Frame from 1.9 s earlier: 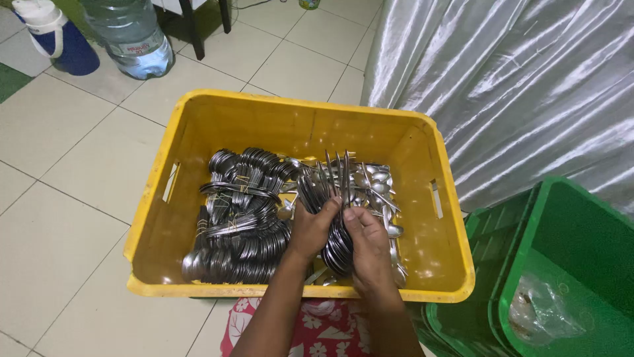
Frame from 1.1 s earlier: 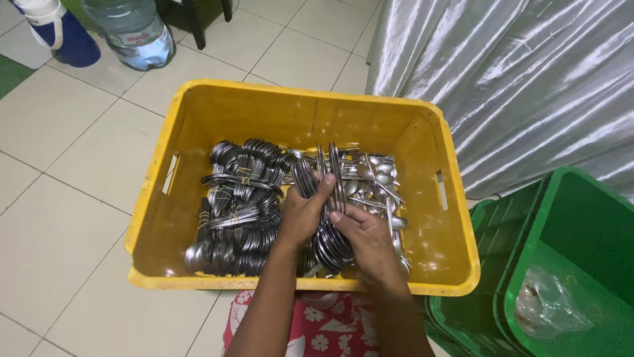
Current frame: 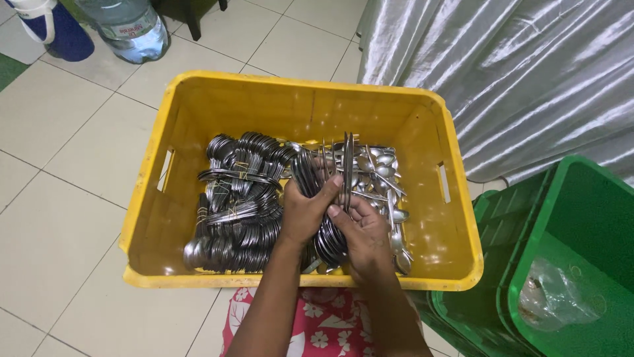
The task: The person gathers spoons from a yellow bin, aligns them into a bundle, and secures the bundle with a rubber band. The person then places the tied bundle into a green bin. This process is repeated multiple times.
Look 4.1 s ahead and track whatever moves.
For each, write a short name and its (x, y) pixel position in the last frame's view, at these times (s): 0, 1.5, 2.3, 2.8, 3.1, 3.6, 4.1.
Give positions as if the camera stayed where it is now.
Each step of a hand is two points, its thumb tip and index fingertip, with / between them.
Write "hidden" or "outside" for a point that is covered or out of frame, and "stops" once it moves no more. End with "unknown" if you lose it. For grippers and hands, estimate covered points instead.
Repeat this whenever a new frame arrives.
bundle of metal spoons: (327, 203) (323, 206) (321, 206) (318, 203) (325, 202) (326, 200) (343, 199)
left hand: (336, 185)/(327, 183) (328, 172)/(331, 181) (331, 189)/(320, 171) (319, 190)/(301, 148) (318, 188)/(305, 153) (321, 188)/(309, 156) (344, 197)/(328, 171)
right hand: (330, 210)/(330, 199) (327, 217)/(322, 202) (325, 221)/(315, 216) (321, 217)/(315, 213) (336, 211)/(330, 207) (323, 216)/(321, 211) (340, 206)/(337, 199)

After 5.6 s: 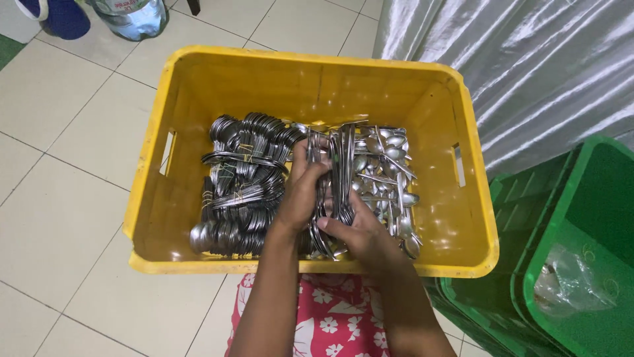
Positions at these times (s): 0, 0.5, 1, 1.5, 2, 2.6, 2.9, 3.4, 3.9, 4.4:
bundle of metal spoons: (334, 190) (331, 192) (344, 190) (342, 188) (381, 179) (355, 182) (352, 179) (351, 183) (352, 183) (334, 185)
left hand: (330, 163)/(326, 140) (325, 154)/(322, 138) (332, 152)/(311, 133) (323, 160)/(325, 156) (335, 163)/(356, 173) (344, 174)/(338, 172) (345, 172)/(349, 194) (346, 169)/(350, 183) (345, 167)/(349, 175) (328, 163)/(335, 162)
right hand: (301, 218)/(337, 181) (312, 207)/(348, 193) (318, 197)/(320, 194) (318, 208)/(326, 211) (349, 185)/(360, 192) (337, 203)/(340, 201) (344, 201)/(335, 192) (349, 182)/(343, 183) (325, 189)/(336, 195) (344, 225)/(337, 211)

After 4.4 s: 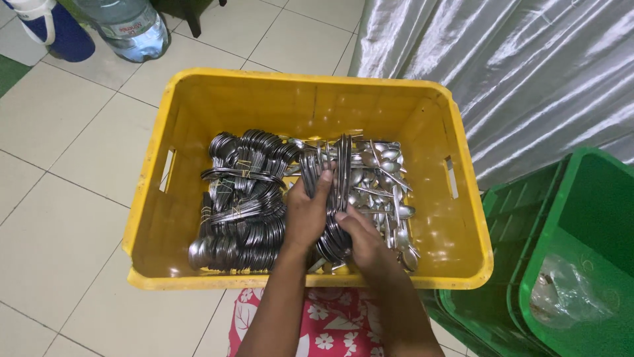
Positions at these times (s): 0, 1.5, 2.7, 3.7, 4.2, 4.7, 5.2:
bundle of metal spoons: (332, 198) (341, 204) (335, 291) (354, 319) (343, 300) (342, 323) (345, 322)
left hand: (326, 177)/(332, 176) (335, 192)/(332, 214) (353, 300)/(361, 320) (365, 334)/(369, 325) (355, 311)/(368, 304) (358, 329)/(372, 289) (361, 352)/(371, 342)
right hand: (341, 237)/(335, 223) (325, 240)/(321, 240) outside/(374, 334) (374, 307)/(360, 294) outside/(340, 288) outside/(332, 304) outside/(325, 330)

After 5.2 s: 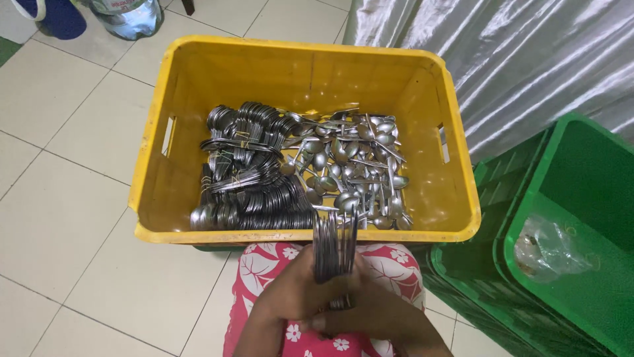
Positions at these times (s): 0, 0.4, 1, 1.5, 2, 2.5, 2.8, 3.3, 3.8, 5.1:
bundle of metal spoons: (335, 263) (338, 258) (340, 259) (345, 264) (351, 267) (335, 286) (328, 288) (335, 297) (326, 292) (331, 294)
left hand: (350, 286)/(359, 278) (354, 271)/(358, 261) (325, 239)/(338, 231) (331, 252)/(336, 251) (347, 287)/(360, 282) (350, 300)/(368, 301) (344, 296)/(345, 287) (350, 296)/(364, 301) (340, 288)/(353, 294) (347, 296)/(349, 297)
right hand: (319, 325)/(317, 274) (318, 319)/(311, 297) (326, 308)/(313, 278) (327, 319)/(320, 265) (337, 317)/(328, 289) (329, 346)/(316, 333) (326, 329)/(322, 330) (326, 338)/outside (333, 329)/(322, 329) (333, 338)/(329, 336)

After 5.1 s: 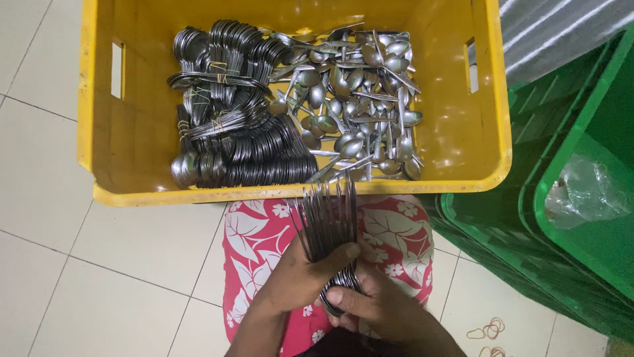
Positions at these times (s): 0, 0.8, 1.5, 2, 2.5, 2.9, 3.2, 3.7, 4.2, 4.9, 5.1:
bundle of metal spoons: (332, 250) (352, 311) (356, 352) (359, 354) (347, 347) (373, 214) (369, 152) (372, 110) (282, 93) (348, 103) (354, 102)
left hand: (350, 254)/(352, 254) (361, 334)/(369, 318) outside/(351, 355) outside/(348, 344) outside (353, 253)/(350, 230) (380, 208)/(375, 184) (370, 163)/(373, 149) (306, 137)/(260, 131) (362, 143)/(346, 125) (368, 142)/(343, 124)
right hand: (334, 296)/(331, 292) (354, 337)/(325, 297) (347, 355)/(333, 336) (346, 356)/(338, 333) outside/(316, 344) (368, 207)/(355, 179) (359, 134)/(346, 114) (366, 79)/(349, 67) (620, 185)/(603, 183) (563, 186)/(559, 194) (587, 179)/(593, 187)

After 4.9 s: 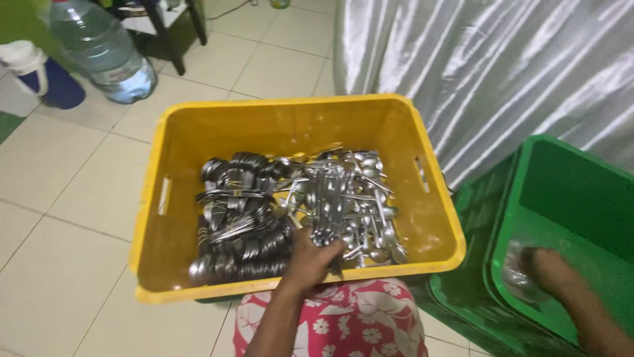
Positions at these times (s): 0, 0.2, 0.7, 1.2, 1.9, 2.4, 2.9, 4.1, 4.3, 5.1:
bundle of metal spoons: (328, 216) (332, 215) (333, 217) (335, 218) (357, 257) (389, 317) (285, 263) (254, 294) (293, 297) (310, 330)
rubber band: hidden hidden (492, 221) (407, 209) (393, 245) (381, 278) (308, 296) (287, 332) (324, 297) (308, 333)
left hand: (340, 245)/(329, 231) (345, 244)/(327, 230) (347, 246)/(344, 241) (349, 250)/(323, 232) (361, 301)/(362, 282) outside (300, 300)/(305, 276) (280, 338)/(279, 315) (317, 349)/(311, 304) outside/(314, 339)
right hand: (524, 264)/(524, 271) (535, 256)/(543, 263) (510, 233)/(510, 237) (388, 219)/(393, 175) (371, 254)/(342, 211) (382, 305)/(356, 312) (421, 300)/(398, 293) (375, 356)/(379, 348) (391, 272)/(392, 228) (347, 275)/(369, 290)

